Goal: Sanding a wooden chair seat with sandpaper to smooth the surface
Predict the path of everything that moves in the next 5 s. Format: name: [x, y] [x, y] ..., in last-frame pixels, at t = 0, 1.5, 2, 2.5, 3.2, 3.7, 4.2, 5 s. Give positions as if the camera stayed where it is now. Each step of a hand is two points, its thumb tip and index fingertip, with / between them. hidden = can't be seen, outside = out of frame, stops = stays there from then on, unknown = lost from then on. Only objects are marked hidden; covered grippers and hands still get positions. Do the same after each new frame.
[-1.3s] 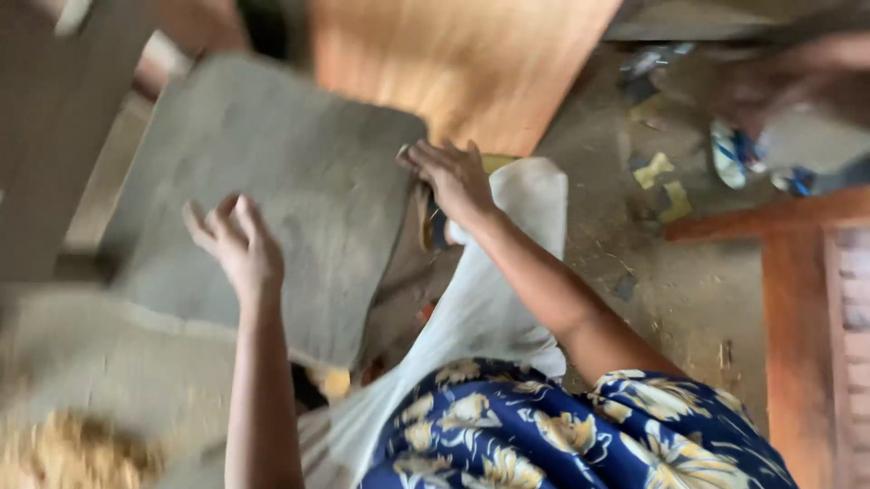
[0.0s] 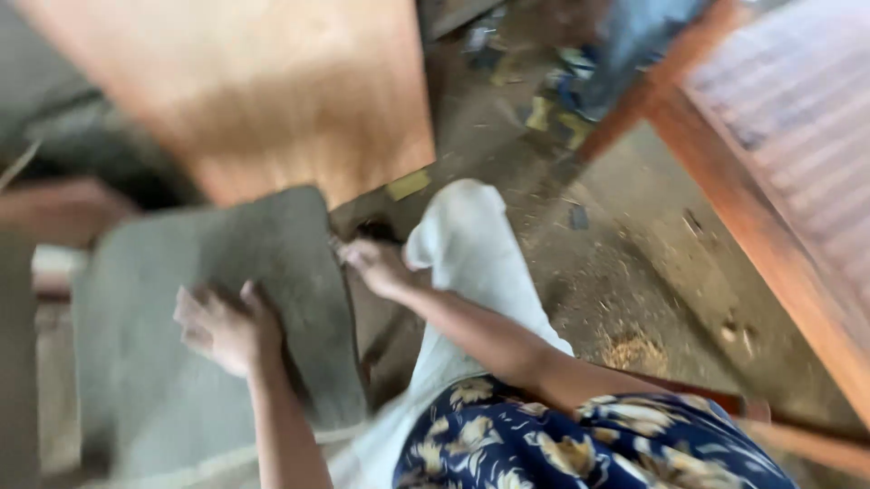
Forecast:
dark wooden chair: [183, 340] [183, 340] [180, 347] [177, 354] [179, 366] [172, 369] [143, 364] [118, 382]
folded piece of sandpaper: [340, 250] [356, 245] [331, 261] [310, 247] [318, 355] [242, 201] [335, 370] [336, 388]
left hand: [250, 280]/[201, 280] [320, 303]/[312, 256] unknown
right hand: [341, 249]/[337, 247] [374, 237]/[364, 245] [344, 269]/[335, 256] [318, 255]/[303, 239] [329, 366]/[296, 353] [271, 200]/[241, 204] [355, 364]/[318, 359] [352, 373]/[326, 377]

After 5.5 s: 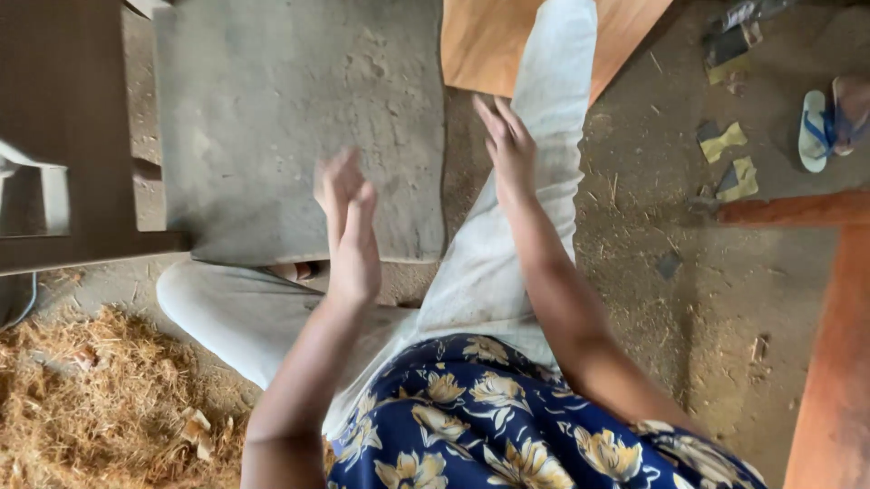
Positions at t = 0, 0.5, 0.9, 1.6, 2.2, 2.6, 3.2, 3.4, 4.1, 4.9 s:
folded piece of sandpaper: [484, 105] [503, 153] [428, 139] [324, 306] [464, 187] hidden hidden hidden hidden [426, 227]
left hand: [367, 185]/[344, 154] [430, 133]/[394, 85] [399, 305]/[399, 286] [225, 223]/[200, 205] [266, 228]/[206, 206] [330, 167]/[281, 136] [335, 162]/[283, 135] [342, 162]/[289, 135] [321, 207]/[260, 181] [409, 230]/[402, 206]
right hand: [493, 118]/[494, 99] [518, 172]/[513, 159] [438, 174]/[421, 157] [333, 289]/[329, 306] [465, 187]/[463, 177] [422, 171]/[418, 134] [433, 143]/[430, 113] [437, 172]/[431, 141] [420, 195]/[410, 182] [421, 224]/[419, 186]

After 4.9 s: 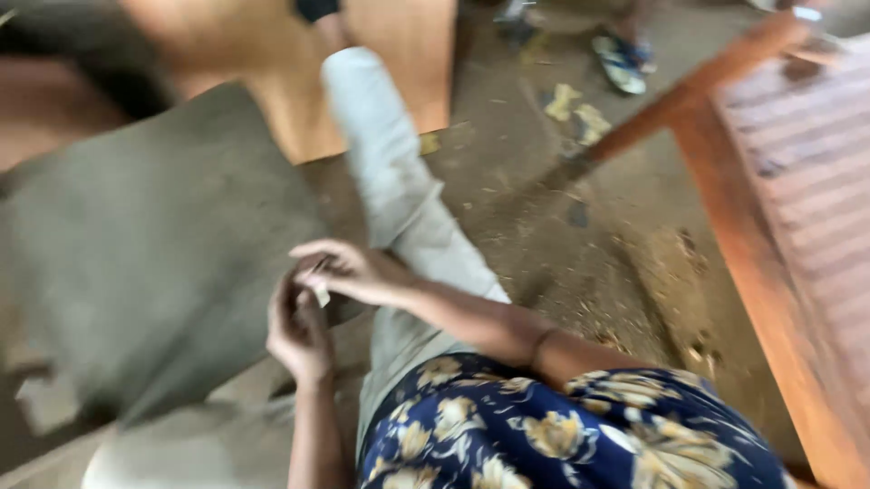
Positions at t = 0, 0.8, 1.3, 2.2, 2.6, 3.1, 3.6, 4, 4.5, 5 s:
folded piece of sandpaper: [318, 285] [290, 275] [281, 254] [310, 277] [291, 273] [196, 160] [239, 163] [208, 130] [213, 28] [300, 267]
left hand: [302, 296]/[287, 278] [299, 290]/[306, 293] [273, 284]/[252, 266] [271, 289]/[210, 257] [222, 284]/[179, 270] [228, 273]/[165, 278] [203, 284]/[160, 277] [196, 298]/[192, 281] [204, 293]/[203, 278] [202, 289]/[197, 284]
right hand: [310, 285]/[292, 253] [287, 291]/[274, 256] [291, 259]/[266, 215] [319, 266]/[293, 257] [306, 284]/[287, 270] [190, 174]/[180, 156] [229, 166]/[252, 162] [198, 130]/[214, 128] [220, 26]/[241, 33] [313, 268]/[326, 269]

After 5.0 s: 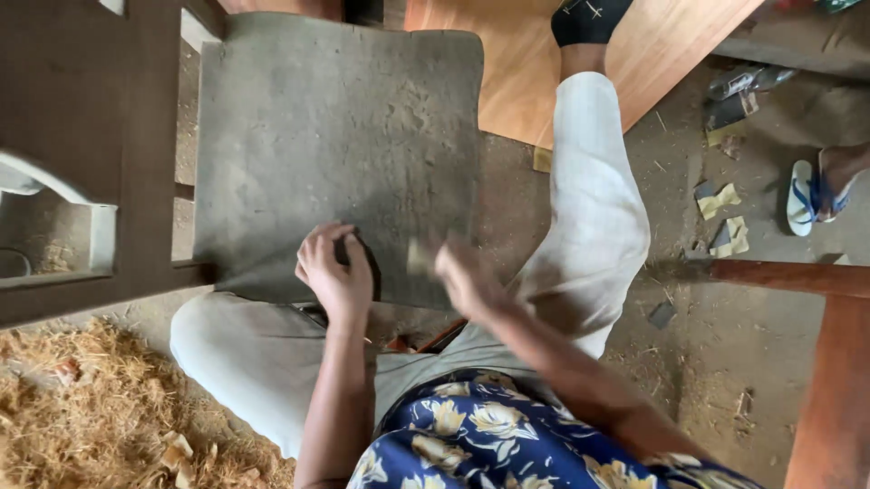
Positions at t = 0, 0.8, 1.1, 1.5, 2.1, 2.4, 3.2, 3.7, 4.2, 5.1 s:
dark wooden chair: [302, 160] [302, 160] [302, 160] [302, 160] [302, 160] [400, 256] [414, 200] [390, 230] [288, 217] [276, 192]
folded piece of sandpaper: [424, 255] [450, 187] [424, 272] [395, 327] [490, 143] [418, 143] [384, 252] [415, 165] [389, 76] [237, 151]
left hand: [347, 239]/[348, 233] [446, 320]/[455, 281] [373, 355]/[358, 324] [388, 343]/[379, 328] [322, 319]/[325, 312] [294, 351]/[323, 329] [288, 287]/[320, 266] [267, 299]/[308, 277] [184, 316]/[254, 288] [213, 323]/[268, 281]
right hand: [434, 263]/[445, 270] [455, 192]/[458, 189] [439, 275]/[425, 276] [406, 318]/[393, 312] [496, 152]/[478, 138] [395, 160]/[385, 138] [395, 260]/[373, 255] [424, 196]/[409, 166] [390, 123]/[388, 100] [253, 142]/[234, 156]

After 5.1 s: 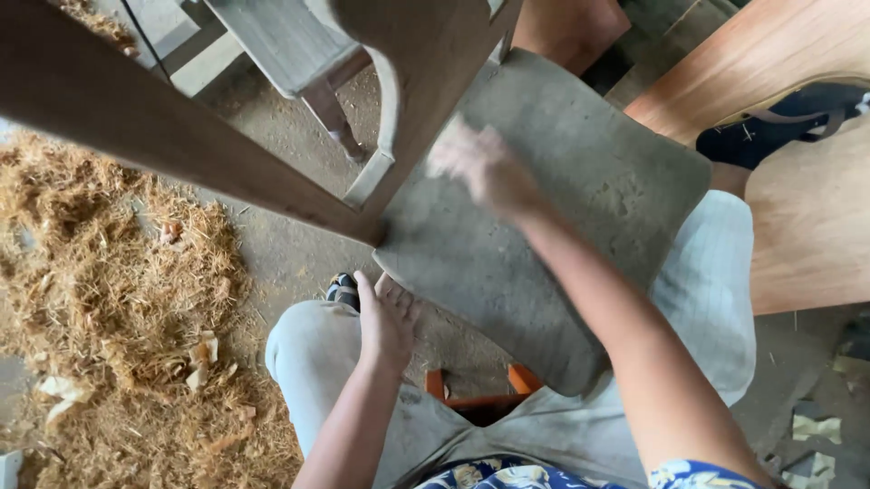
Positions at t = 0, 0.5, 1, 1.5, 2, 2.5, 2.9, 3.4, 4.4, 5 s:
dark wooden chair: [510, 204] [513, 270] [498, 353] [499, 361] [499, 361] [499, 361] [499, 361] [564, 214] [505, 199] [513, 169]
folded piece of sandpaper: [453, 149] [586, 129] [434, 258] [515, 255] [582, 253] [568, 245] [594, 139] [511, 299] [418, 264] [469, 253]
left hand: [357, 274]/[403, 261] [375, 303]/[419, 296] [362, 303]/[403, 302] [519, 320]/[512, 300] [488, 339]/[481, 319] [583, 291]/[576, 232] [614, 156]/[602, 106] [500, 329]/[532, 267] [437, 280]/[448, 246] [476, 265]/[491, 227]
right hand: [471, 150]/[446, 152] [555, 141]/[550, 135] [439, 282]/[418, 261] [523, 296]/[515, 278] [579, 268]/[582, 250] [634, 286]/[646, 256] [643, 303]/[646, 285] [652, 285]/[658, 268] [618, 280]/[620, 274] [610, 266]/[613, 258]

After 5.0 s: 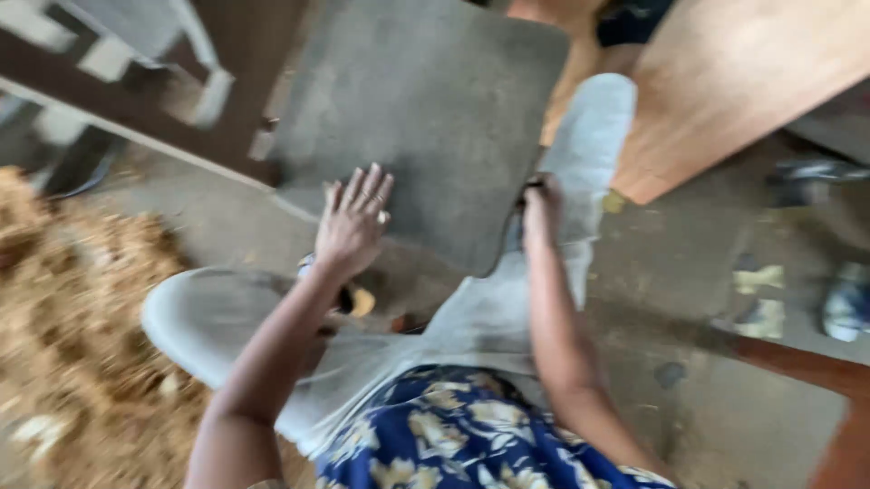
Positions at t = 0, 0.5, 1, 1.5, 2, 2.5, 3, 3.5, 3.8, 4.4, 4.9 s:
dark wooden chair: [391, 115] [379, 113] [363, 132] [379, 136] [379, 136] [379, 136] [379, 136] [379, 136] [379, 136] [364, 123] [401, 139]
folded piece of sandpaper: [370, 206] [415, 239] [421, 158] [395, 239] [552, 185] [318, 242] [424, 268] [321, 238] [443, 251] [388, 246] [299, 215]
left hand: [379, 216]/[384, 176] [432, 247]/[450, 211] [430, 164]/[435, 130] [364, 235]/[391, 202] [427, 226]/[410, 187] [244, 220]/[265, 231] [208, 237]/[246, 224] [201, 244]/[211, 223] [201, 218]/[225, 199] [237, 226]/[284, 211] [254, 234]/[303, 209]
right hand: [523, 190]/[524, 182] [517, 191]/[520, 180] [510, 203]/[510, 191] [455, 224]/[457, 197] [547, 166]/[567, 165] [317, 244]/[307, 250] [427, 273]/[405, 273] [324, 260]/[312, 255] [440, 266]/[423, 265] [402, 253]/[384, 250] [288, 234]/[269, 229]

